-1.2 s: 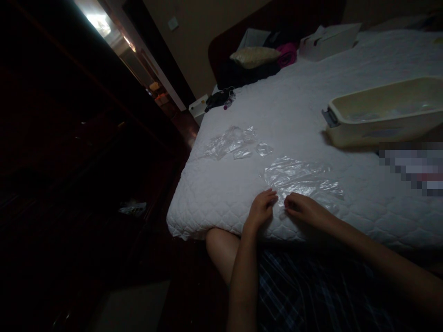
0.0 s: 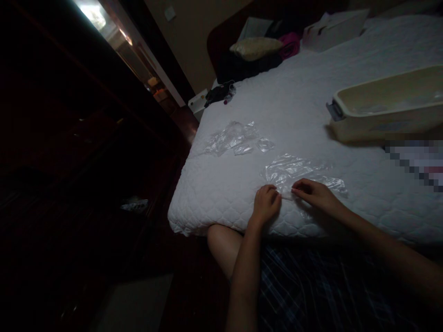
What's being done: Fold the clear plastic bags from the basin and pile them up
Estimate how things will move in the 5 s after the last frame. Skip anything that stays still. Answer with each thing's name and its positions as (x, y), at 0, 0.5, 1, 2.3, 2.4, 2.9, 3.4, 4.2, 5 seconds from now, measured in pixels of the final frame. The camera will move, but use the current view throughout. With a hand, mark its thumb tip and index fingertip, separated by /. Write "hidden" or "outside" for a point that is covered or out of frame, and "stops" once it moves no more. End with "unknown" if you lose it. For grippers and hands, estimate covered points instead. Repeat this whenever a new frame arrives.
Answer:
left hand: (281, 196)/(281, 196) (282, 194)/(280, 195) (281, 197)/(280, 196) (287, 204)/(285, 203) (286, 204)/(284, 203) (281, 198)/(284, 194) (285, 205)/(287, 200) (291, 205)/(288, 202) (289, 206)/(289, 202)
right hand: (291, 190)/(293, 190) (292, 187)/(294, 188) (294, 188)/(293, 178) (294, 189)/(293, 193) (295, 189)/(294, 192) (297, 189)/(293, 191) (305, 204)/(295, 202) (303, 207)/(295, 204) (301, 206)/(294, 204)

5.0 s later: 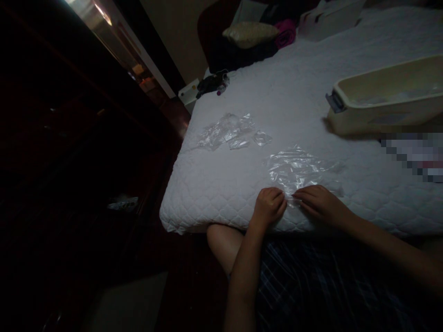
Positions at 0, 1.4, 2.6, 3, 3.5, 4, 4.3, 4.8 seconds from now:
clear plastic bag: (298, 172) (297, 171) (294, 168) (302, 174) (304, 176) stops
left hand: (287, 201)/(286, 197) (286, 201)/(286, 197) (286, 200)/(284, 199) (291, 201)/(291, 198) (297, 205)/(299, 201) stops
right hand: (299, 202)/(292, 199) (292, 188)/(291, 189) (295, 181)/(289, 179) (317, 193)/(306, 188) (325, 204)/(310, 201) (320, 204)/(312, 202) (320, 202)/(314, 199) (318, 200)/(316, 202)

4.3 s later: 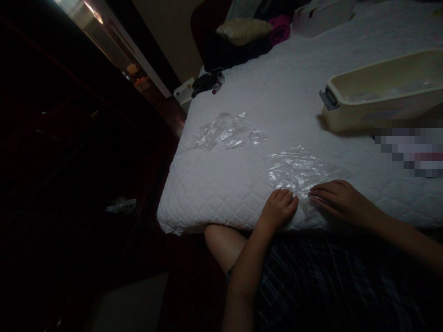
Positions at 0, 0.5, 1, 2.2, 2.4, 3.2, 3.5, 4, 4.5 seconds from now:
left hand: (295, 204)/(298, 200) (295, 204)/(297, 199) (295, 204)/(296, 199) (295, 204)/(297, 198) (294, 204)/(297, 197) (308, 206)/(309, 197) (308, 205)/(310, 198) (309, 208)/(312, 198) (310, 208)/(312, 199)
right hand: (316, 199)/(310, 197) (313, 198)/(312, 200) (304, 190)/(312, 191) (313, 186)/(305, 182) (327, 187)/(317, 184) (333, 194)/(323, 193) (320, 189)/(321, 193) (319, 186)/(314, 188) (316, 182)/(315, 182)

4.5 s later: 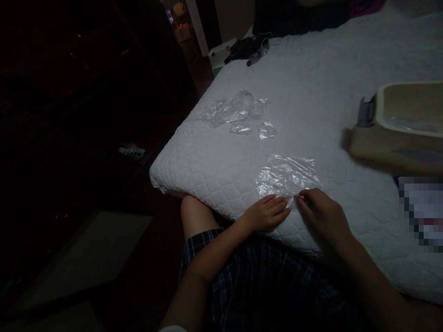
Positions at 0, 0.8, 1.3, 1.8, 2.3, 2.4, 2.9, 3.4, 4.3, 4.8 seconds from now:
left hand: (281, 219)/(288, 211) (280, 217)/(290, 211) (280, 217)/(289, 211) (289, 219)/(296, 212) (299, 219)/(301, 205) (299, 219)/(301, 205) (299, 219)/(301, 207) (298, 220)/(301, 207) (304, 222)/(303, 201) (303, 222)/(302, 202)
right hand: (298, 198)/(298, 198) (293, 199)/(288, 191) (298, 197)/(294, 188) (337, 196)/(329, 189) (331, 196)/(325, 190) (330, 197)/(324, 192) (319, 192)/(320, 182) (316, 189)/(320, 189) (309, 191)/(308, 184) (306, 196)/(297, 189)

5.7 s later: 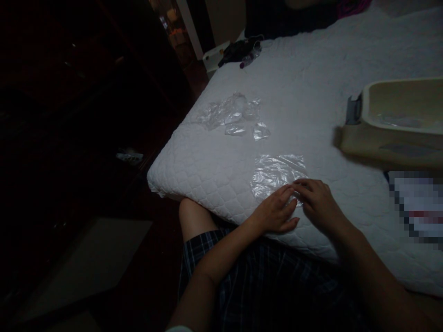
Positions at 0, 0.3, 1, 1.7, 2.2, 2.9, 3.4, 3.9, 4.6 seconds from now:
clear plastic bag: (278, 175) (278, 175) (278, 175) (278, 174) (278, 176) (281, 181) (280, 181) (281, 183) (281, 186)
left hand: (297, 221)/(299, 202) (297, 223)/(297, 201) (291, 225)/(294, 204) (292, 221)/(292, 195) (286, 219)/(289, 206) (247, 172)/(252, 169) (257, 168)/(257, 167) (256, 168)/(257, 164) (253, 169)/(258, 167)
right hand: (300, 195)/(288, 187) (299, 195)/(286, 188) (297, 196)/(284, 189) (295, 197)/(283, 193) (295, 195)/(284, 189) (321, 175)/(318, 169) (303, 169)/(303, 170) (303, 171)/(304, 169) (307, 172)/(305, 170)

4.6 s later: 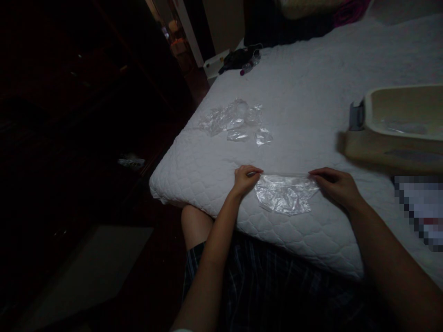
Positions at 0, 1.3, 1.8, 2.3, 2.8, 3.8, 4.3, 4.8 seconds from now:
clear plastic bag: (286, 192) (279, 191) (283, 193) (284, 193) (280, 193) (277, 193) (277, 195) (278, 200)
left hand: (257, 174)/(262, 172) (270, 187)/(274, 179) (265, 187)/(270, 183) (255, 178)/(254, 186) (260, 186)/(257, 187) (260, 191)/(257, 185) (260, 190)/(257, 186) (254, 192)/(258, 189)
right hand: (312, 177)/(310, 175) (290, 193)/(285, 178) (302, 198)/(298, 185) unknown

